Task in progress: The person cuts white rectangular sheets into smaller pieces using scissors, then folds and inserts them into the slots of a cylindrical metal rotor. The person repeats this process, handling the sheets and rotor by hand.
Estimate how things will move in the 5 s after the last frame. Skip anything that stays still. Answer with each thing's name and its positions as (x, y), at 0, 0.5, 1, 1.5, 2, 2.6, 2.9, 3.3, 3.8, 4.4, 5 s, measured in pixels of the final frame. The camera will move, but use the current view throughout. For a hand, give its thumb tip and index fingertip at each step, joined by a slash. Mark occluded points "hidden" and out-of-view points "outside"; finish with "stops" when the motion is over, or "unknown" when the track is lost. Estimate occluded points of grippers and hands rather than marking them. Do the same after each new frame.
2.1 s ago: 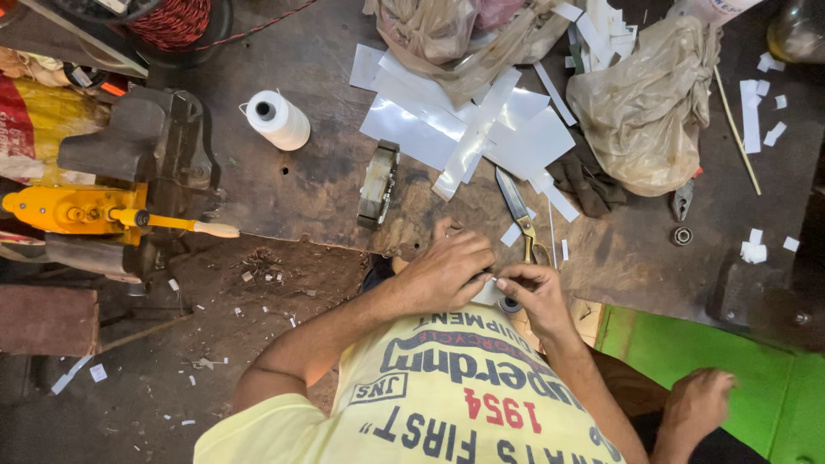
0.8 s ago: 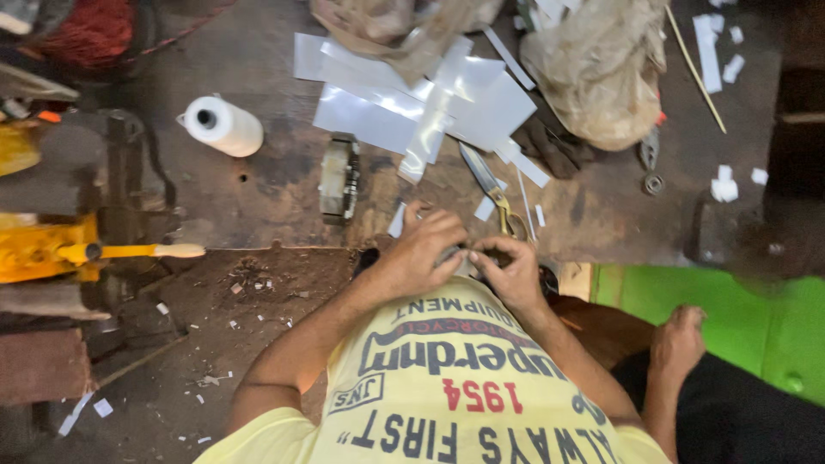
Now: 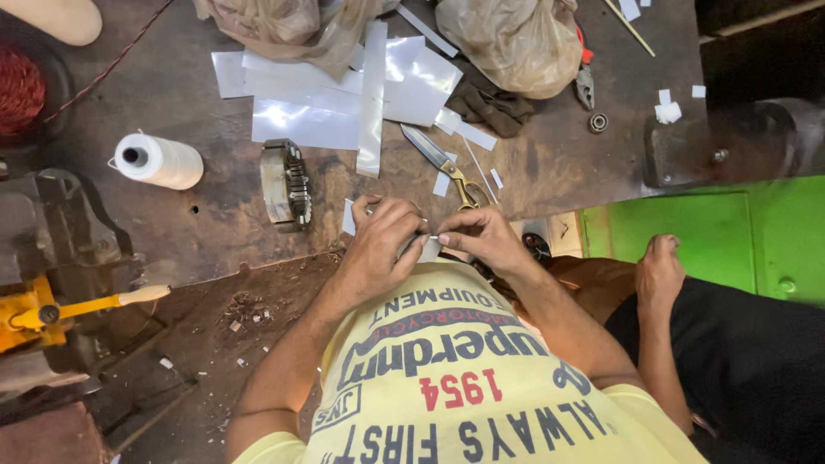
white rectangular sheet: (429, 247) (432, 246) (431, 245) (401, 259) (408, 218) (415, 225) (411, 222) (451, 196) (425, 223) (442, 213) (458, 163)
left hand: (423, 241)/(419, 233) (428, 239)/(426, 230) (426, 240)/(425, 227) (391, 249)/(396, 249) (408, 229)/(404, 206) (410, 233)/(406, 212) (405, 236)/(395, 217) (353, 228)/(348, 215) (416, 227)/(412, 220) (412, 240)/(409, 235) (387, 201)/(389, 188)
right hand: (443, 243)/(437, 235) (447, 241)/(442, 234) (443, 241)/(440, 234) (446, 219)/(437, 184) (430, 213)/(424, 206) (422, 218)/(419, 210) (430, 213)/(426, 205) (486, 186)/(487, 183) (432, 219)/(431, 212) (469, 195)/(468, 189) (436, 182)/(442, 171)

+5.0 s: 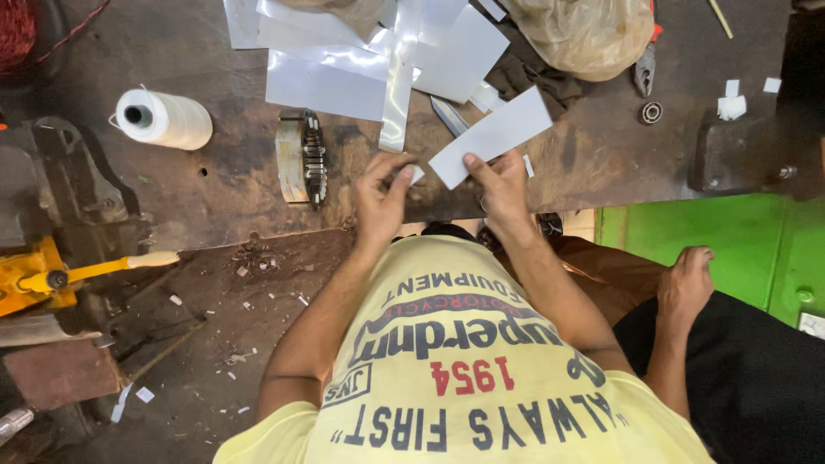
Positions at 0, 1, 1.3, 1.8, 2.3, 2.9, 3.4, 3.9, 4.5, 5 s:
white rectangular sheet: (491, 137) (455, 141) (440, 138) (435, 107) (405, 85) (413, 103) (412, 111) (416, 115) (417, 118) (428, 98)
brass-handled scissors: (451, 120) (451, 120) (451, 120) (474, 179) (477, 196) (445, 206) (439, 205) (449, 205) (449, 203) (452, 197)
small white sheet piece: (415, 174) (438, 196) (440, 191) (438, 172) (415, 151) (421, 146) (419, 149) (422, 153) (423, 153) (379, 204)
left hand: (411, 170)/(415, 155) (424, 196)/(428, 175) (430, 193)/(425, 176) (423, 179)/(415, 160) (403, 160)/(390, 140) (408, 154)/(393, 132) (408, 159)/(392, 138) (411, 161)/(398, 143) (413, 160)/(400, 142) (383, 173)/(376, 148)
right hand: (464, 155)/(472, 144) (453, 166)/(451, 127) (454, 165)/(447, 133) (491, 209)/(489, 177) (489, 219)/(496, 228) (491, 271)/(466, 252) (481, 265)/(464, 247) (459, 254)/(467, 248) (456, 249)/(466, 249) (460, 247)/(466, 248)

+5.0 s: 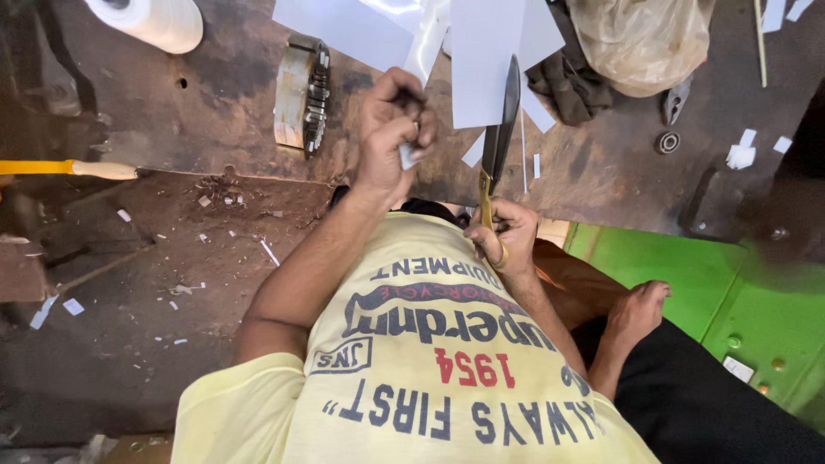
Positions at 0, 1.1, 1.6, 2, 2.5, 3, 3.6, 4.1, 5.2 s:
white rectangular sheet: (485, 58) (500, 19) (512, 21) (528, 38) (523, 43) (526, 43) (536, 14) (546, 35) (524, 94)
brass-handled scissors: (490, 170) (491, 165) (492, 168) (503, 151) (501, 151) (500, 163) (501, 158) (511, 152) (504, 198)
small white sheet piece: (407, 156) (492, 60) (497, 63) hidden hidden hidden hidden hidden hidden
left hand: (420, 123)/(423, 94) (472, 73)/(456, 47) (476, 71)/(468, 57) (487, 93)/(477, 80) (487, 97)/(480, 85) (479, 111)/(478, 87) (496, 69)/(487, 29) (506, 82)/(501, 49) (493, 108)/(501, 88)
right hand: (470, 225)/(474, 227) (463, 215)/(470, 219) (475, 222)/(474, 215) (490, 221)/(480, 198) (470, 202)/(482, 203) (471, 217)/(481, 220) (470, 209)/(475, 217) (490, 214)/(484, 201) (481, 202)/(487, 208)

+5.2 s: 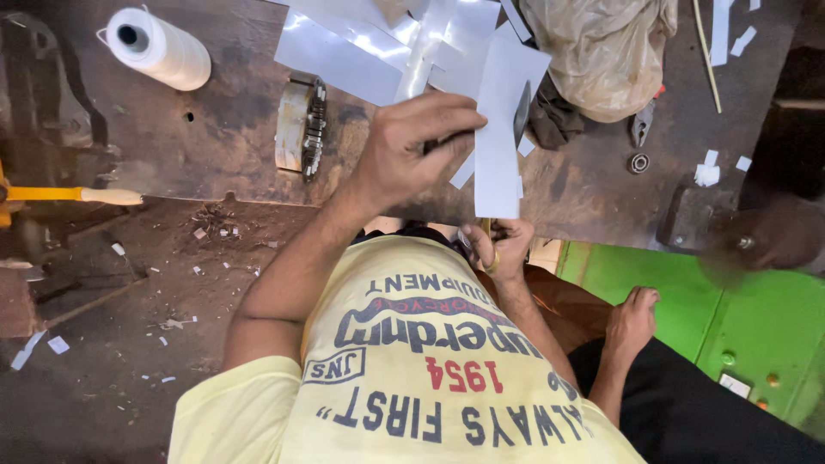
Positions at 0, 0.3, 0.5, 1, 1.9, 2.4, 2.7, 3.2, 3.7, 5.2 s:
white rectangular sheet: (501, 126) (501, 83) (495, 75) (497, 74) (470, 86) (464, 175) (479, 223) (480, 255) (479, 265) (468, 259)
brass-handled scissors: (490, 222) (488, 184) (487, 184) (486, 184) (476, 181) (497, 163) stops
left hand: (475, 139)/(481, 121) (478, 118)/(464, 123) (476, 109)/(459, 89) (476, 109)/(467, 86) (458, 117)/(445, 87) (459, 185)/(460, 183) (455, 188)/(458, 181) (459, 223)/(458, 220) (460, 243)/(459, 233) (446, 235)/(442, 230)
right hand: (468, 226)/(474, 231) (461, 231)/(469, 238) (459, 230)/(468, 239) (463, 229)/(468, 237) (461, 212)/(474, 223) (489, 198)/(498, 165) (470, 209)/(470, 194) (480, 218)/(472, 215) (473, 243)/(472, 234) (458, 240)/(455, 234)

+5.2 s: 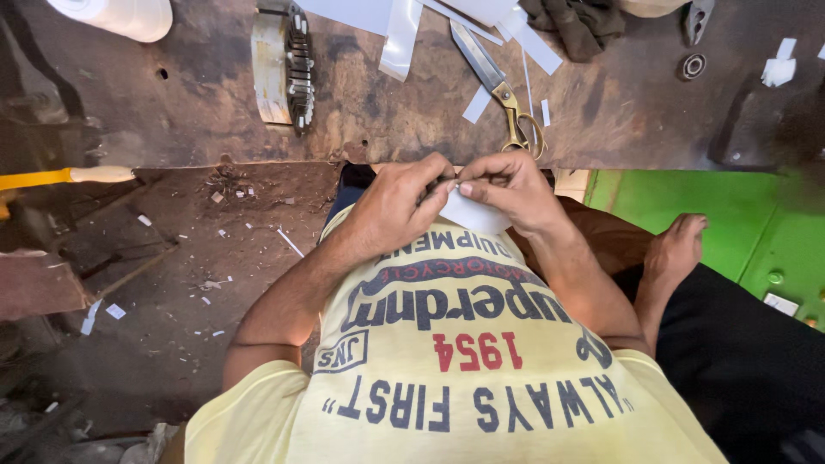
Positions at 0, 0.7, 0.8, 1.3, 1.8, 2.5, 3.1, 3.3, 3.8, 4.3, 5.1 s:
white rectangular sheet: (474, 213) (455, 209) (457, 209) (451, 205) (454, 205) (448, 205) (454, 205) (452, 201) (443, 195) (446, 197) (453, 190)

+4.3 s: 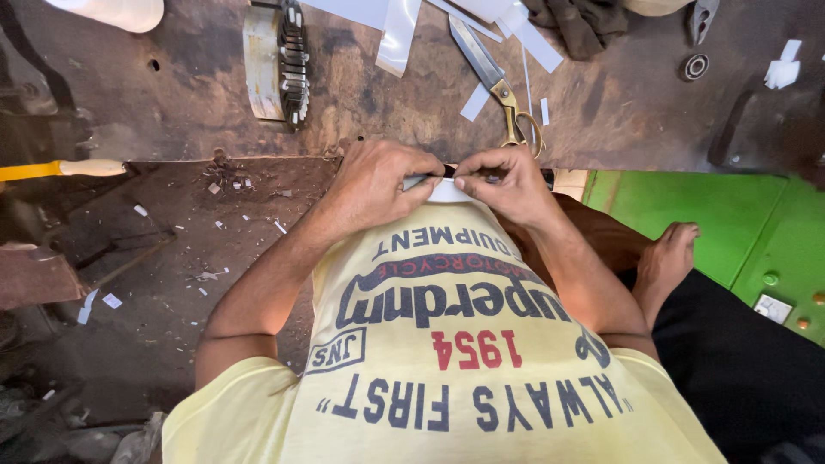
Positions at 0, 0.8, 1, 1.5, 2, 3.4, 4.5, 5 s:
white rectangular sheet: (443, 191) (451, 184) (453, 188) (449, 187) (449, 187) (424, 155) (451, 145) (464, 153)
left hand: (428, 185)/(438, 175) (441, 177)/(443, 167) (439, 181)/(434, 171) (437, 177)/(435, 170) (442, 177)/(441, 170) (449, 177)/(449, 168) (430, 155)/(437, 133) (453, 164)/(443, 155)
right hand: (459, 183)/(456, 176) (457, 181)/(457, 174) (466, 182)/(461, 172) (465, 182)/(459, 169) (461, 179)/(459, 170) (463, 182)/(463, 175) (477, 146)/(476, 136) (469, 150)/(468, 144)

